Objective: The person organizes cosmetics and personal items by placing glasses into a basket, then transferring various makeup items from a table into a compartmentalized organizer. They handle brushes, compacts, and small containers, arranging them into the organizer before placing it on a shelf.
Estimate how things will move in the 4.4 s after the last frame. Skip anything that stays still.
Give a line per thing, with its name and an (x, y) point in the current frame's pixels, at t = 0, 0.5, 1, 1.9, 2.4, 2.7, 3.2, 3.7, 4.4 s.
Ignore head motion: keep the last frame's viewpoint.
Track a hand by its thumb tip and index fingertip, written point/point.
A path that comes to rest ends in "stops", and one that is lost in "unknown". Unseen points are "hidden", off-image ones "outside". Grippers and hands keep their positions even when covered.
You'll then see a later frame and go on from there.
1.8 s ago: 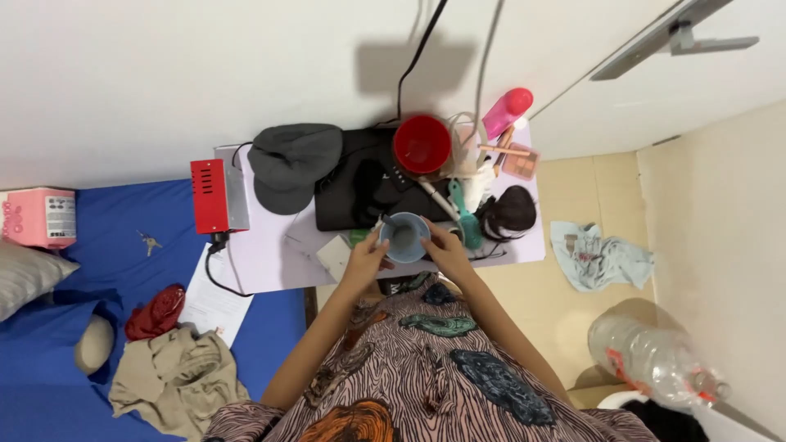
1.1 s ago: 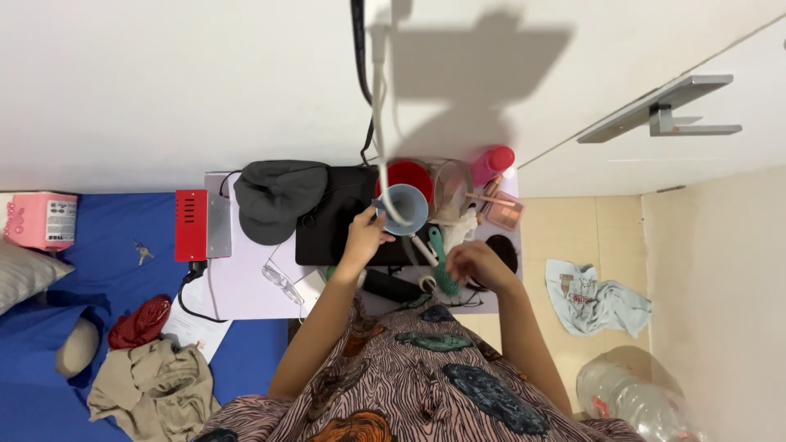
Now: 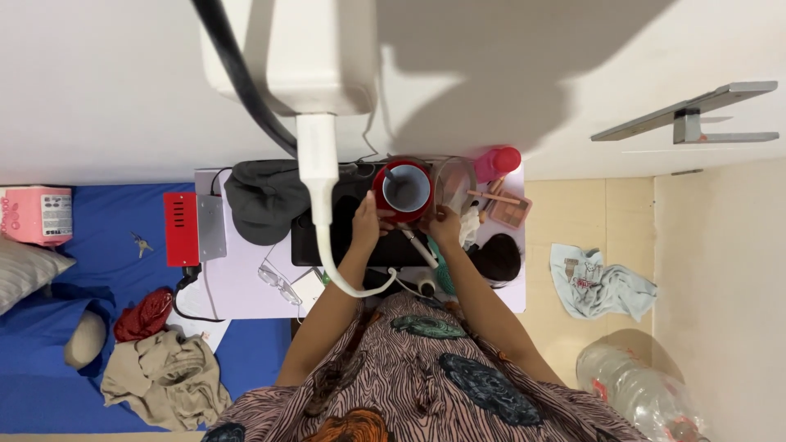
light blue cup with spoon: (407, 188) (407, 196) (400, 206) (342, 244) (324, 263) (278, 289) (224, 309) (233, 300) (231, 289)
red bowl: (403, 192) (396, 199) (388, 210) (336, 250) (316, 269) (268, 293) (215, 314) (226, 302) (230, 290)
clear glass plate: (404, 194) (398, 200) (391, 210) (346, 245) (327, 262) (283, 285) (230, 301) (239, 293) (244, 283)
white charging cable: (325, 249) (325, 249) (325, 249) (408, 193) (401, 246) (372, 264) (406, 268) stops
left hand: (369, 190)/(376, 193) (367, 210)/(364, 208) (367, 220)/(366, 213) (326, 274)/(325, 257) (303, 293)/(303, 276) (259, 313)/(261, 298) (216, 332)/(214, 319) (225, 324)/(221, 309) (230, 319)/(224, 302)
right hand: (426, 214)/(431, 206) (427, 222)/(427, 210) (423, 225)/(422, 216) (412, 238)/(411, 238) (372, 300)/(389, 315) (309, 286)/(312, 272) (258, 301)/(260, 290) (269, 293)/(272, 283) (286, 286)/(289, 274)

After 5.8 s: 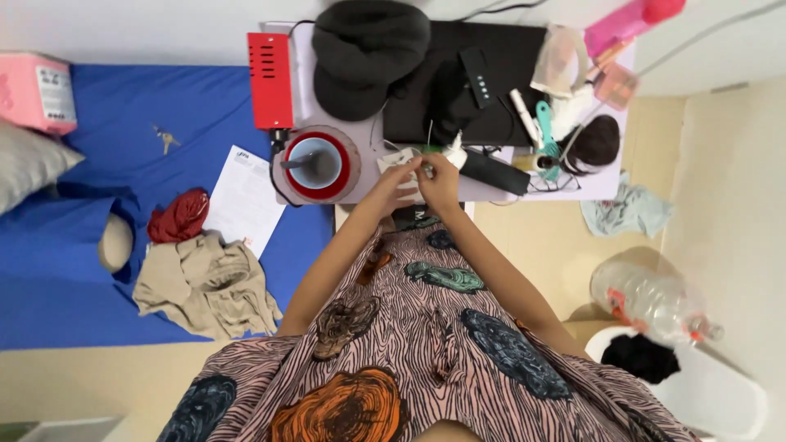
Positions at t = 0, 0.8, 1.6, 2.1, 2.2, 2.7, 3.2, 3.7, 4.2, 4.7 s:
clear-framed eyeglasses: (418, 172) (447, 188) (508, 201) (565, 196) (549, 196) (542, 204) (565, 200) hidden hidden hidden
dark-framed eyeglasses: (554, 184) (554, 184) (554, 184) (554, 184) (554, 184) (542, 187) (557, 192) (573, 186) (561, 185) (563, 182)
left hand: (422, 155)/(403, 166) (440, 188)/(448, 170) (509, 216)/(525, 200) (575, 206)/(561, 204) (563, 202)/(554, 202) (549, 215)/(541, 218) (563, 208)/(557, 198) (569, 181)/(565, 181) (566, 187)/(564, 176) (557, 186)/(558, 175)
right hand: (414, 164)/(413, 159) (463, 178)/(476, 175) (558, 204)/(588, 183) (577, 212)/(566, 207) (566, 209)/(559, 203) (547, 184)/(548, 191) (573, 188)/(573, 193) (583, 190)/(570, 193) (555, 189)/(552, 191) (559, 190)/(558, 184)

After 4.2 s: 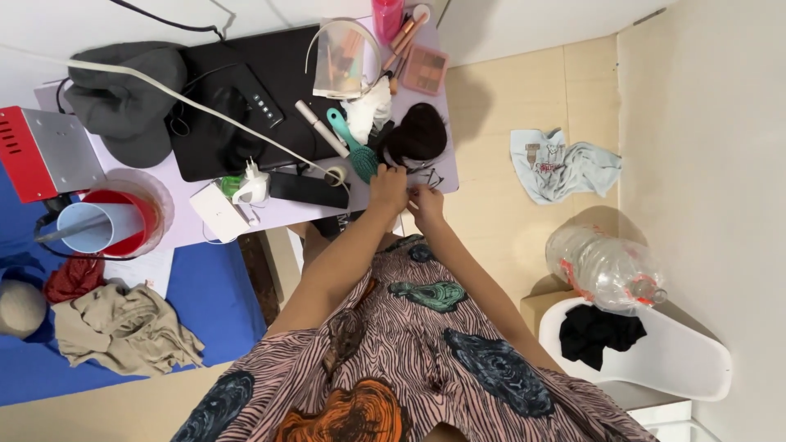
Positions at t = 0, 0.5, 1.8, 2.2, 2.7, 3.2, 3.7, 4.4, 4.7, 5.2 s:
clear-framed eyeglasses: hidden hidden (391, 269) (391, 337) outside outside outside outside outside outside
dark-framed eyeglasses: (422, 178) (423, 176) (417, 276) (405, 347) outside outside outside outside outside outside
left hand: (401, 188)/(402, 175) (400, 186)/(400, 173) (400, 264)/(404, 258) (394, 344)/(398, 337) outside outside outside outside outside outside
right hand: (413, 185)/(418, 185) (417, 186)/(420, 178) (408, 270)/(410, 271) (396, 339)/(401, 335) outside outside outside outside outside outside

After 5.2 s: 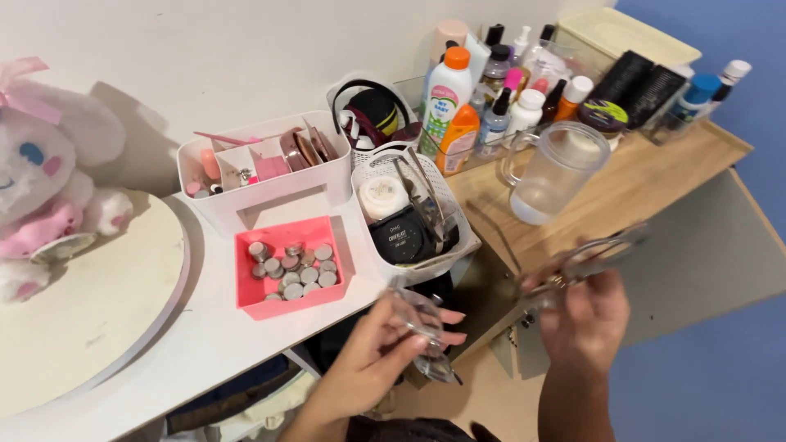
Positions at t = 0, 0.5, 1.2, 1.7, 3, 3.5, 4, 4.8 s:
clear-framed eyeglasses: (424, 334) (388, 219) (420, 195) (418, 173) (420, 164) (409, 101) (366, 112) (373, 109)
dark-framed eyeglasses: (583, 262) (520, 187) (430, 191) (427, 167) (452, 138) (432, 61) (378, 94) (392, 103)
left hand: (425, 334)/(419, 335) (378, 220)/(354, 192) (412, 224)/(381, 190) (414, 209)/(399, 173) (433, 192)/(396, 130) (402, 181)/(405, 204) (412, 193)/(420, 190) (412, 200)/(408, 228)
right hand: (573, 291)/(580, 244) (514, 204)/(513, 170) (430, 212)/(442, 190) (424, 217)/(434, 181) (443, 191)/(453, 134) (419, 106)/(434, 64) (375, 132)/(391, 96) (412, 152)/(392, 108)

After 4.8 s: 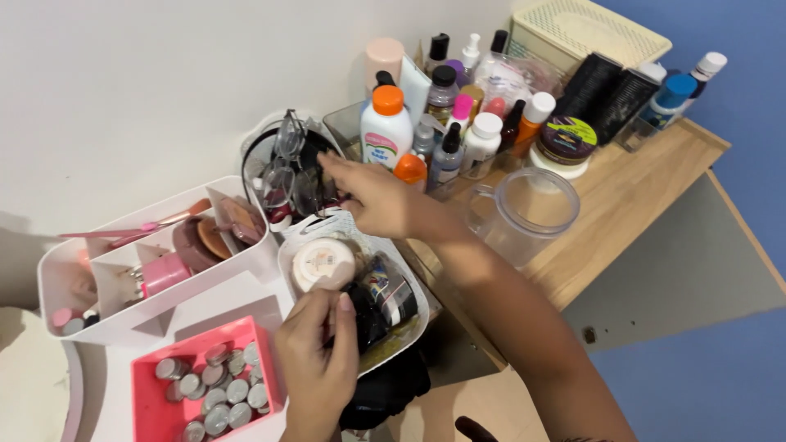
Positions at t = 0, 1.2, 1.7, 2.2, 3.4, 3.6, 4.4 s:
pink drawer of coins: (204, 390) (204, 390) (204, 390) (212, 360) (213, 336) (213, 336) (199, 344)
left hand: (340, 297)/(340, 331) (334, 296)/(341, 286) outside/(167, 422) (211, 415)/(205, 410) (217, 386)/(208, 378) (219, 401)/(196, 372) (216, 402)/(140, 316)
right hand: (350, 202)/(320, 154) (383, 359)/(380, 355) outside/(234, 423) (264, 377)/(262, 371) (270, 348)/(261, 344) (269, 349)/(264, 338) (241, 384)/(194, 268)

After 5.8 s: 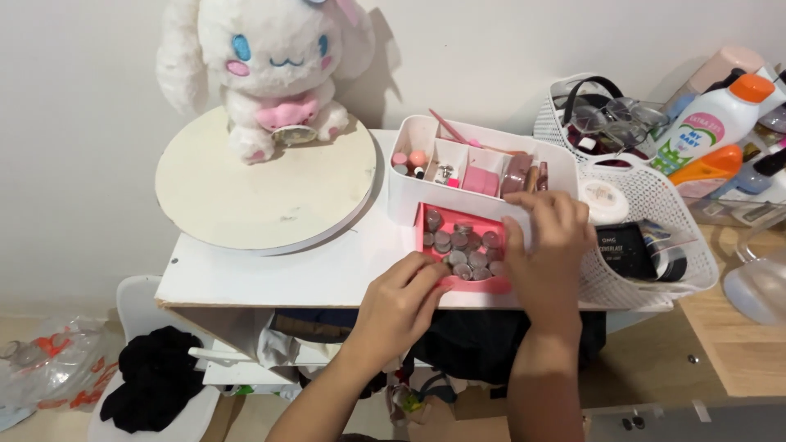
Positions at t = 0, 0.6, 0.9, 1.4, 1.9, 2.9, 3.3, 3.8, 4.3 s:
pink drawer of coins: (464, 248) (461, 273) (472, 273) (480, 277) (475, 321) outside outside outside outside
white compartment makeup organizer: (483, 174) (475, 197) (478, 197) (483, 202) (472, 232) (304, 410) outside outside outside
left hand: (447, 282)/(447, 273) (453, 307)/(393, 208) (454, 309)/(381, 183) (485, 325)/(388, 172) (482, 379)/(362, 228) outside outside outside outside
right hand: (508, 221)/(508, 204) (508, 228)/(507, 223) (477, 295)/(576, 224) (470, 312)/(567, 222) (473, 351)/(565, 236) outside/(429, 328) outside/(303, 379) outside outside

